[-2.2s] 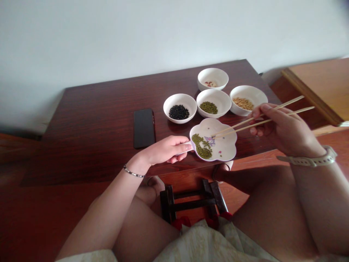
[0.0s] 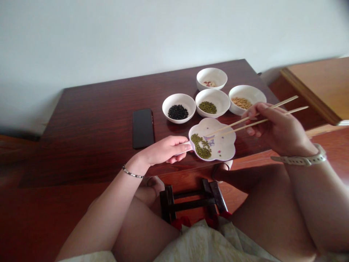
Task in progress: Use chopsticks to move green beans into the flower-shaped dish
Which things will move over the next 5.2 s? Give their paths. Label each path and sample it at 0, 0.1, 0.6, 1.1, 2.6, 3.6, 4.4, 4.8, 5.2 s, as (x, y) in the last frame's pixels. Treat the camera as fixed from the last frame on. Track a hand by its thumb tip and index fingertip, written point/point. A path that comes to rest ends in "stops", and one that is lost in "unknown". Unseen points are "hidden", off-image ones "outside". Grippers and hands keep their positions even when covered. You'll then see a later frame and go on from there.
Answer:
pair of wooden chopsticks: (256, 119) (250, 123) (246, 125) (243, 125) (240, 127) (239, 127) (259, 107) (269, 104) (248, 126)
right hand: (253, 103)/(252, 117) (244, 108)/(245, 123) (240, 109)/(240, 124) (237, 110)/(236, 127) (233, 111)/(234, 129) (233, 111)/(235, 128) (262, 91)/(263, 102) (272, 88)/(268, 101) (243, 110)/(242, 126)

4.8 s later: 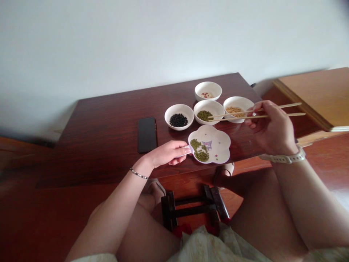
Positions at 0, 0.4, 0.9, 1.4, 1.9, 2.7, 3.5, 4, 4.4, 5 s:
pair of wooden chopsticks: (256, 114) (239, 132) (236, 135) (237, 134) (254, 115) (240, 133) stops
right hand: (257, 100)/(255, 111) (233, 119)/(234, 132) (233, 121)/(234, 135) (234, 120)/(236, 134) (257, 102)/(259, 112) (237, 121)/(238, 133) stops

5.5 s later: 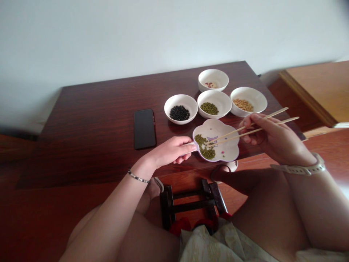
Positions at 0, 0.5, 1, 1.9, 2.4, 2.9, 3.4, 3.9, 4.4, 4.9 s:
pair of wooden chopsticks: (250, 129) (252, 127) (271, 102) (243, 128) (242, 128) (241, 129) (244, 128) (243, 128) (244, 128) (265, 109)
right hand: (246, 114)/(246, 128) (250, 112)/(251, 126) (279, 89)/(280, 97) (241, 112)/(239, 127) (240, 112)/(239, 127) (237, 113)/(238, 127) (240, 112)/(240, 127) (238, 113)/(239, 127) (240, 112)/(241, 126) (269, 93)/(271, 105)

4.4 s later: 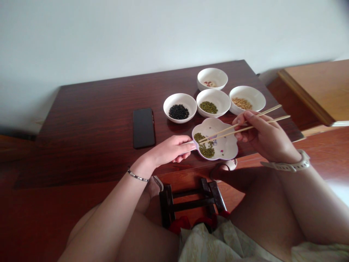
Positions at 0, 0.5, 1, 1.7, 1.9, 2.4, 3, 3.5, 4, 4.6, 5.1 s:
pair of wooden chopsticks: (243, 127) (263, 108) (248, 124) (242, 126) (242, 126) (243, 125) (245, 125) (248, 124) (246, 125) stops
right hand: (239, 111)/(240, 125) (268, 91)/(269, 104) (245, 107)/(245, 120) (238, 110)/(237, 126) (239, 110)/(238, 125) (239, 109)/(240, 124) (240, 109)/(242, 123) (244, 109)/(247, 122) (242, 110)/(243, 124) stops

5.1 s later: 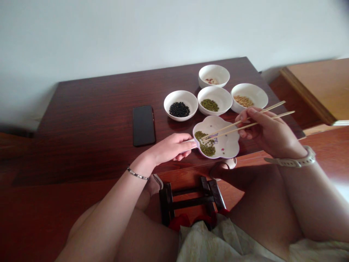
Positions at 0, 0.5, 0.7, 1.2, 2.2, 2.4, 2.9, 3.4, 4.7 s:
pair of wooden chopsticks: (246, 123) (247, 123) (248, 123) (249, 119) (242, 124) (243, 123) (247, 121) (263, 106) (244, 120)
right hand: (243, 107)/(242, 122) (244, 107)/(243, 122) (245, 107)/(245, 121) (248, 104)/(248, 116) (240, 107)/(239, 121) (240, 107)/(241, 121) (245, 105)/(246, 118) (267, 94)/(274, 99) (240, 106)/(240, 119)

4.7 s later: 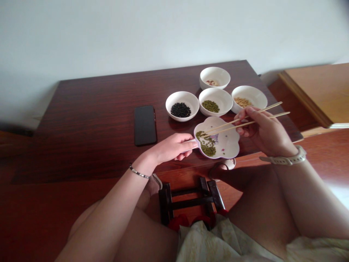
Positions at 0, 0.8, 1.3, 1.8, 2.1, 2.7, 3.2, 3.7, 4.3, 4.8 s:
pair of wooden chopsticks: (244, 122) (244, 123) (243, 123) (240, 125) (240, 125) (244, 124) (243, 123) (243, 124) (259, 107) (260, 108)
right hand: (240, 107)/(241, 120) (239, 108)/(240, 121) (238, 108)/(237, 122) (237, 109)/(235, 123) (237, 109)/(236, 123) (240, 108)/(240, 122) (238, 108)/(240, 122) (239, 108)/(240, 121) (265, 93)/(266, 102) (263, 92)/(266, 102)

